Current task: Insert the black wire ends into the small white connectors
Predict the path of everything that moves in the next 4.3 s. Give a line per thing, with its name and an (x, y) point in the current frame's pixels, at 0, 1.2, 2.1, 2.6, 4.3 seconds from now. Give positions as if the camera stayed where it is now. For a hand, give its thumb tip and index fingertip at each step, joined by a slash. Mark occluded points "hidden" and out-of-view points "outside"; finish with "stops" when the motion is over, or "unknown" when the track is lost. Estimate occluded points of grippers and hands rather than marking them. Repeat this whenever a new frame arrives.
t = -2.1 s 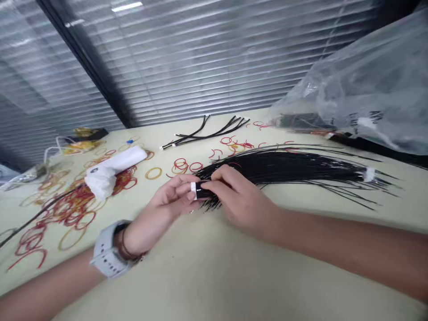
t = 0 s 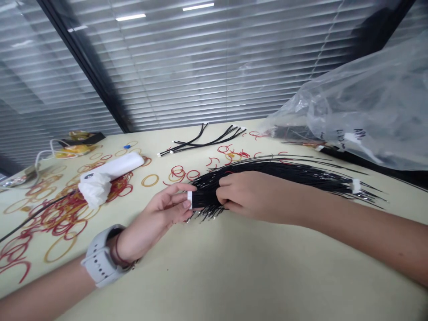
wide black wire harness with white connectors: (274, 172) (278, 178) (278, 179) (279, 181) (310, 159)
left hand: (195, 202)/(197, 190) (197, 208)/(201, 193) (197, 211)/(202, 198) (201, 213)/(204, 206) (276, 185)/(267, 159)
right hand: (230, 199)/(235, 208) (211, 204)/(197, 189) (210, 209)/(196, 198) (212, 208)/(197, 203) (278, 96)/(270, 106)

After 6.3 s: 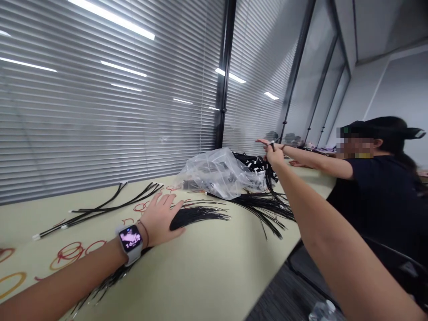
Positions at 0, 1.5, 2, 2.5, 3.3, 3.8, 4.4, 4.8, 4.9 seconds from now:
thin black wire harness with white connectors: (110, 208) (110, 208) (110, 208) (110, 208) (123, 196) (111, 128) (179, 186) (184, 176) (185, 164)
clear plastic bag of wires: (215, 174) (204, 169) stops
left hand: (185, 227)/(185, 204) (189, 176)/(183, 176) (161, 186)/(158, 176) (66, 226)/(57, 215) (107, 199)/(104, 201) (87, 152)/(88, 152) (134, 197)/(137, 198) (139, 205)/(149, 193) (136, 187)/(148, 183)
right hand: (267, 146)/(266, 149) (226, 179)/(230, 173) (242, 169)/(244, 167) (163, 256)/(156, 215) (152, 252)/(149, 231) (154, 240)/(155, 209) (182, 190)/(176, 190) (175, 189)/(172, 184) (170, 174)/(167, 171)

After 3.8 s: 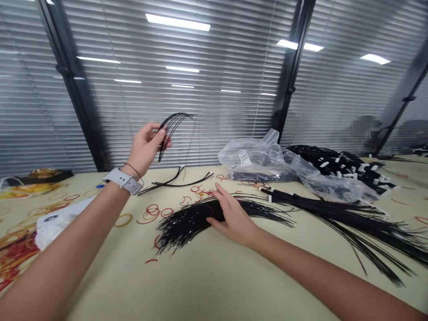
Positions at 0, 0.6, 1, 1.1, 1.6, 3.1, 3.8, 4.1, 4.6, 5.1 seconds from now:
thin black wire harness with white connectors: (175, 116) (228, 173) (234, 164) (236, 152) (237, 115) (188, 139) (154, 125) (155, 123) (189, 153) (217, 170)
left hand: (165, 132)/(166, 132) (198, 175)/(199, 177) (203, 183)/(209, 173) (201, 166)/(209, 163) (190, 146)/(208, 144) (171, 152)/(175, 150) (127, 133)/(129, 125) (128, 131)/(136, 124) (170, 152)/(178, 155) (198, 175)/(201, 180)
right hand: (211, 218)/(212, 190) (243, 176)/(234, 175) (236, 174)/(233, 168) (233, 157)/(229, 153) (224, 115)/(217, 124) (234, 141)/(232, 142) (238, 157)/(239, 159) (246, 155)/(245, 155) (269, 128)/(269, 126) (255, 119)/(253, 101)

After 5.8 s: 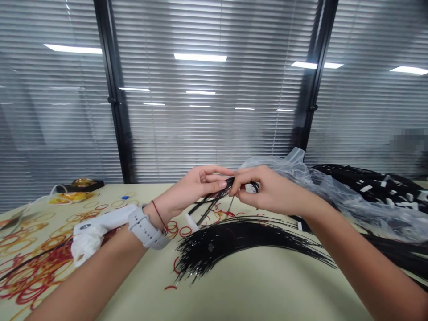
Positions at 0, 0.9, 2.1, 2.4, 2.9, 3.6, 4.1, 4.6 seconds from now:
thin black wire harness with white connectors: (239, 180) (278, 152) (261, 158) (261, 155) (261, 159) (249, 206) (253, 211) (263, 223)
left hand: (230, 182)/(236, 174) (213, 169)/(211, 164) (201, 175)/(205, 182) (204, 165)/(214, 187) (204, 164)/(205, 152) (202, 162)/(199, 153) (208, 165)/(206, 158) (204, 164)/(209, 158)
right hand: (241, 193)/(231, 198) (281, 170)/(273, 174) (257, 162)/(248, 165) (261, 160)/(250, 161) (258, 164)/(245, 166) (247, 160)/(240, 157) (237, 165)/(229, 161) (246, 170)/(242, 175)

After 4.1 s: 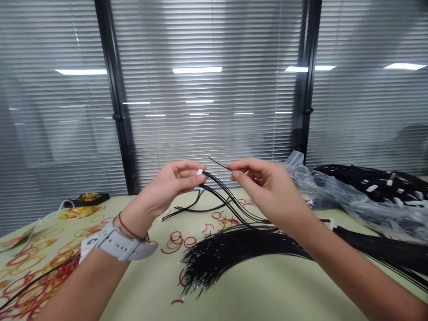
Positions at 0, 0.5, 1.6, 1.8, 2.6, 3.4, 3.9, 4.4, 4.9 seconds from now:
thin black wire harness with white connectors: (253, 218) (262, 230) (270, 250) (270, 250) (267, 250) (266, 250) (267, 253) (270, 257) (273, 258)
left hand: (208, 176)/(206, 168) (204, 174)/(209, 168) (205, 177)/(213, 171) (205, 176)/(213, 170) (205, 176)/(213, 169) (208, 178)/(213, 171) (212, 180)/(217, 174) (220, 188)/(223, 181) (225, 189)/(227, 180)
right hand: (235, 174)/(228, 170) (242, 180)/(239, 184) (243, 183)/(241, 193) (242, 183)/(243, 192) (241, 185)/(247, 196) (242, 186)/(247, 197) (236, 186)/(242, 196) (234, 189)/(244, 201) (241, 195)/(238, 200)

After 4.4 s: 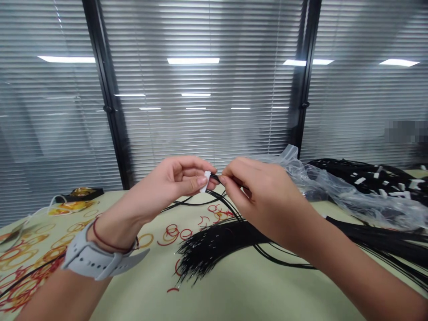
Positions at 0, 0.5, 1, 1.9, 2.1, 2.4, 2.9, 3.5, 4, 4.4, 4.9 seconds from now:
thin black wire harness with white connectors: (261, 245) (264, 246) (247, 202) (213, 199) (212, 203) (214, 203) (216, 205) (218, 220) stops
single black wire: hidden hidden hidden hidden hidden (257, 218) (241, 201) (233, 223) stops
left hand: (213, 179)/(216, 173) (218, 180)/(220, 171) (186, 152)/(188, 147) (183, 191)/(180, 187) (186, 199)/(184, 195) (186, 196)/(185, 191) (191, 195)/(189, 191) (189, 237)/(186, 231) (185, 236)/(184, 231) stops
right hand: (228, 180)/(237, 193) (234, 187)/(231, 192) (217, 189)/(222, 189) (251, 187)/(253, 190) (245, 207)/(252, 208) (241, 219)/(246, 219) (226, 193)/(224, 195) (206, 238)/(198, 239) (205, 239)/(203, 246) (209, 240)/(205, 246) (209, 239)/(204, 243)

